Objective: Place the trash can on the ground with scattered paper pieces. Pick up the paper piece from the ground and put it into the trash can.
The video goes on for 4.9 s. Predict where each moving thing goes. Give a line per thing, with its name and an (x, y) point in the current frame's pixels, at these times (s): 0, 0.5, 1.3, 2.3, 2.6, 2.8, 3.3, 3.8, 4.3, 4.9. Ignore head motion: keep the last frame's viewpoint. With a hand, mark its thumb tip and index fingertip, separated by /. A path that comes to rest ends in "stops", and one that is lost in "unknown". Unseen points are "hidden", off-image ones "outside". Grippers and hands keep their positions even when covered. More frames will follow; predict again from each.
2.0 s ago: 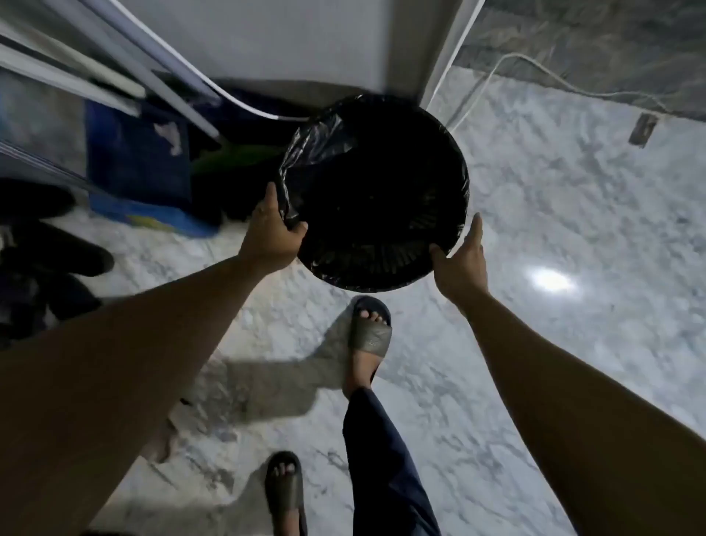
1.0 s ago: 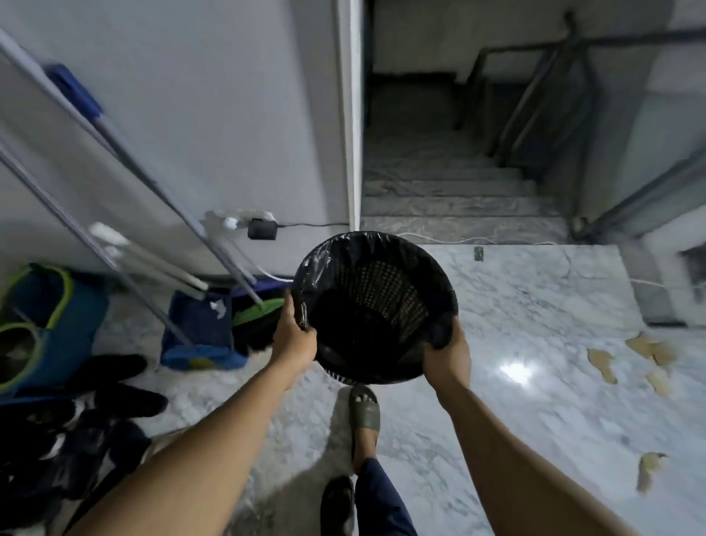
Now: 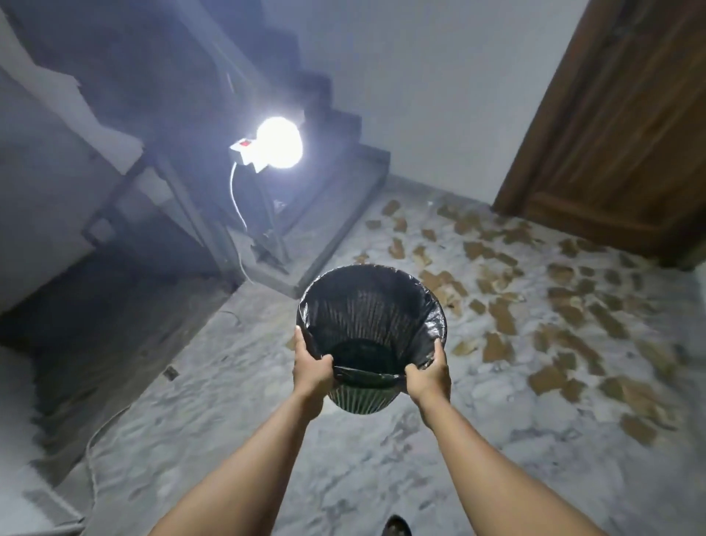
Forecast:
black mesh trash can with liner: (371, 332) (425, 243) (463, 236) (459, 247) stops
bunch of brown and cream cardboard scraps: (364, 365) (364, 365) (364, 365) (364, 365) (364, 365) (364, 365) (364, 365) (364, 365) (363, 364) (342, 324)
left hand: (326, 360)/(297, 321) (388, 245)/(387, 238) (451, 221)/(446, 215) (446, 247)/(438, 243) (446, 242)/(437, 237) (445, 246)/(433, 242) (402, 268)/(392, 266) (355, 326)/(347, 326) (317, 348)/(305, 344) (308, 337)/(293, 338)
right hand: (412, 366)/(437, 337) (460, 259)/(485, 241) (483, 233)/(506, 234) (471, 252)/(483, 246) (474, 250)/(484, 244) (466, 256)/(473, 250) (421, 270)/(423, 267) (377, 322)/(379, 320) (359, 357)/(363, 349) (335, 314)/(336, 316)

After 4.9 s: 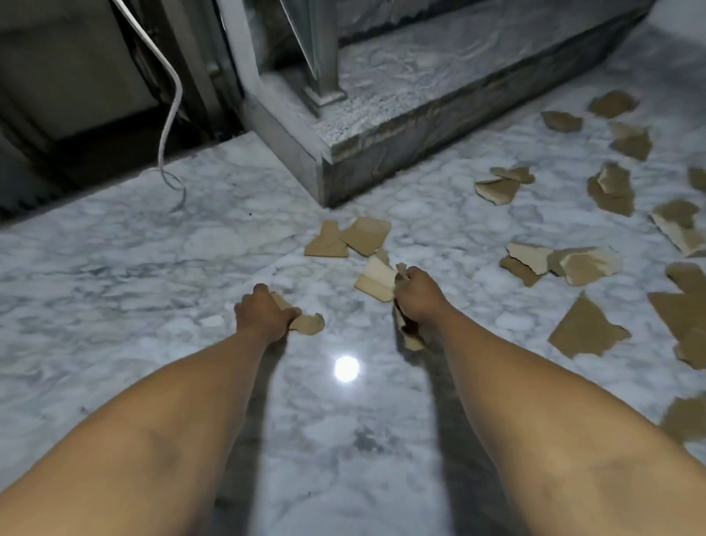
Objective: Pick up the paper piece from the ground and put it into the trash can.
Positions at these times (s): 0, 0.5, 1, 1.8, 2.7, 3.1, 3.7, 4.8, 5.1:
bunch of brown and cream cardboard scraps: (406, 315) (363, 316) (372, 312) (377, 312) (568, 350) (568, 345) (558, 347) (632, 387) (615, 383)
bunch of brown cardboard scraps: (298, 316) (342, 252) (324, 265) (355, 255) (463, 291) (536, 275) (532, 276) (531, 289) (529, 291)
left hand: (302, 309)/(268, 295) (339, 256)/(310, 233) (311, 269)/(298, 266) (364, 240)/(338, 235) (470, 289)/(450, 280) (546, 270)/(525, 261) (545, 266)/(533, 253) (554, 284)/(558, 282) (551, 283)/(564, 280)
right hand: (399, 282)/(399, 286) (363, 295)/(384, 276) (371, 299)/(397, 277) (379, 299)/(394, 288) (573, 329)/(589, 318) (577, 338)/(589, 316) (592, 345)/(580, 322) (666, 386)/(701, 416) (609, 357)/(670, 408)

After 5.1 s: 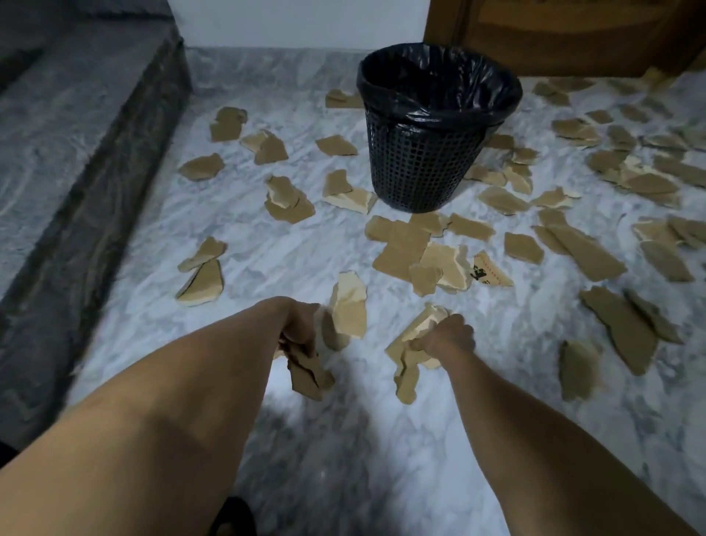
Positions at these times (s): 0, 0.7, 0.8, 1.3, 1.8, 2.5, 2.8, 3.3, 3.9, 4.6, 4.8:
bunch of brown and cream cardboard scraps: (414, 349) (408, 351) (405, 351) (344, 319) (321, 323) (319, 327) (321, 327) (320, 325) (319, 326) (318, 327) (324, 331)
bunch of brown cardboard scraps: (307, 365) (297, 358) (297, 357) (242, 268) (218, 307) (255, 308) (259, 308) (286, 294) (278, 287) (235, 265) (258, 280)
left hand: (312, 351)/(320, 325) (301, 355)/(285, 334) (300, 356)/(286, 336) (254, 263)/(243, 263) (249, 302)/(214, 307) (249, 318)/(244, 309) (266, 304)/(265, 304) (291, 292)/(264, 275) (285, 289)/(274, 287) (263, 248)/(230, 249) (268, 284)/(255, 276)
right hand: (395, 345)/(447, 333) (391, 353)/(422, 300) (385, 356)/(416, 312) (334, 308)/(364, 301) (317, 318)/(344, 307) (308, 324)/(339, 295) (306, 325)/(343, 295) (304, 323)/(336, 297) (301, 323)/(336, 297) (307, 319)/(338, 293) (315, 324)/(344, 301)

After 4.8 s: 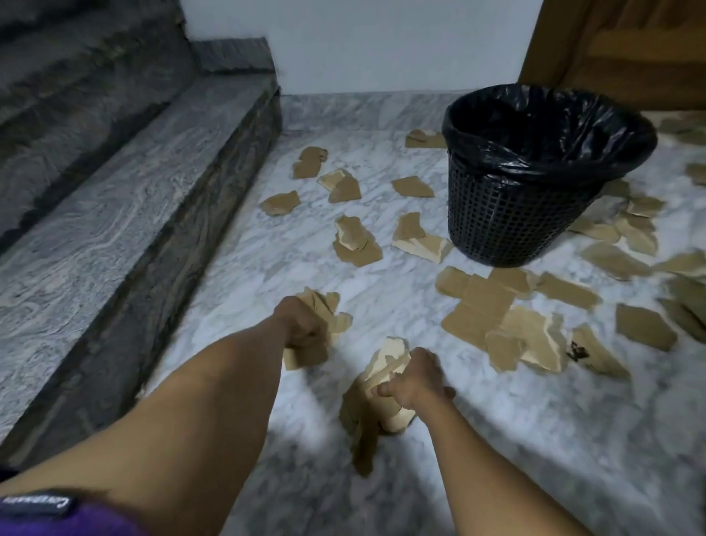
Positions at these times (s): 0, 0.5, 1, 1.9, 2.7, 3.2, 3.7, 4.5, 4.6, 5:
bunch of brown and cream cardboard scraps: (377, 398) (437, 410) (651, 488) (615, 487) (596, 435) (613, 398) (628, 366) (673, 366) (691, 372) outside
bunch of brown cardboard scraps: (314, 328) (376, 361) (533, 440) (525, 392) (505, 381) (494, 364) (484, 350) (554, 352) (556, 351) (549, 354)
left hand: (324, 335)/(312, 323) (402, 379)/(383, 364) (554, 449)/(532, 436) (562, 417)/(511, 354) (522, 396)/(497, 361) unknown
right hand: (368, 389)/(404, 364) (436, 399)/(462, 385) (651, 462)/(686, 475) (615, 477)/(668, 470) (590, 413)/(596, 372) unknown

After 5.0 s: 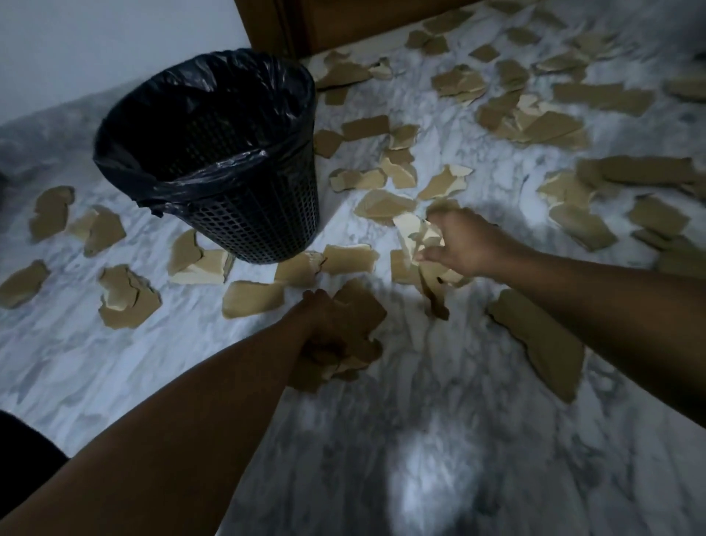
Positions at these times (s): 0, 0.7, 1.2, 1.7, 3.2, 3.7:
bunch of brown and cream cardboard scraps: (430, 256) (410, 286) (412, 291) (363, 282) (307, 285) (364, 273)
bunch of brown cardboard scraps: (342, 334) (328, 329) (263, 325) (269, 326) (272, 332) (284, 334)
left hand: (353, 346)/(316, 292) (344, 342)/(333, 300) (287, 335)/(252, 289) (279, 338)/(262, 302) (281, 339)/(269, 308) (293, 343)/(276, 311)
right hand: (416, 258)/(427, 226) (391, 289)/(404, 265) (394, 287)/(393, 268) (345, 286)/(352, 255) (298, 292)/(303, 277) (340, 279)/(358, 248)

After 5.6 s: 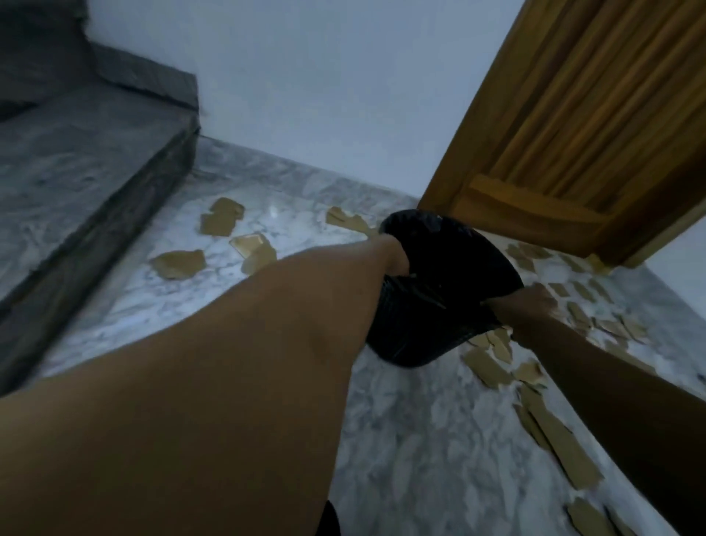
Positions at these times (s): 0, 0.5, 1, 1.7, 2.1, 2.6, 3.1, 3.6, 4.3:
black mesh trash can with liner: hidden (484, 187) (439, 133) (524, 230) (517, 250) (509, 265) stops
cream cardboard scrap: (339, 342) (339, 342) (339, 342) (339, 342) (339, 342) (339, 342) (339, 342) (345, 350) (324, 308)
small brown cardboard scrap: (326, 313) (326, 313) (326, 313) (326, 313) (326, 313) (326, 313) (326, 313) (334, 306) (294, 276)

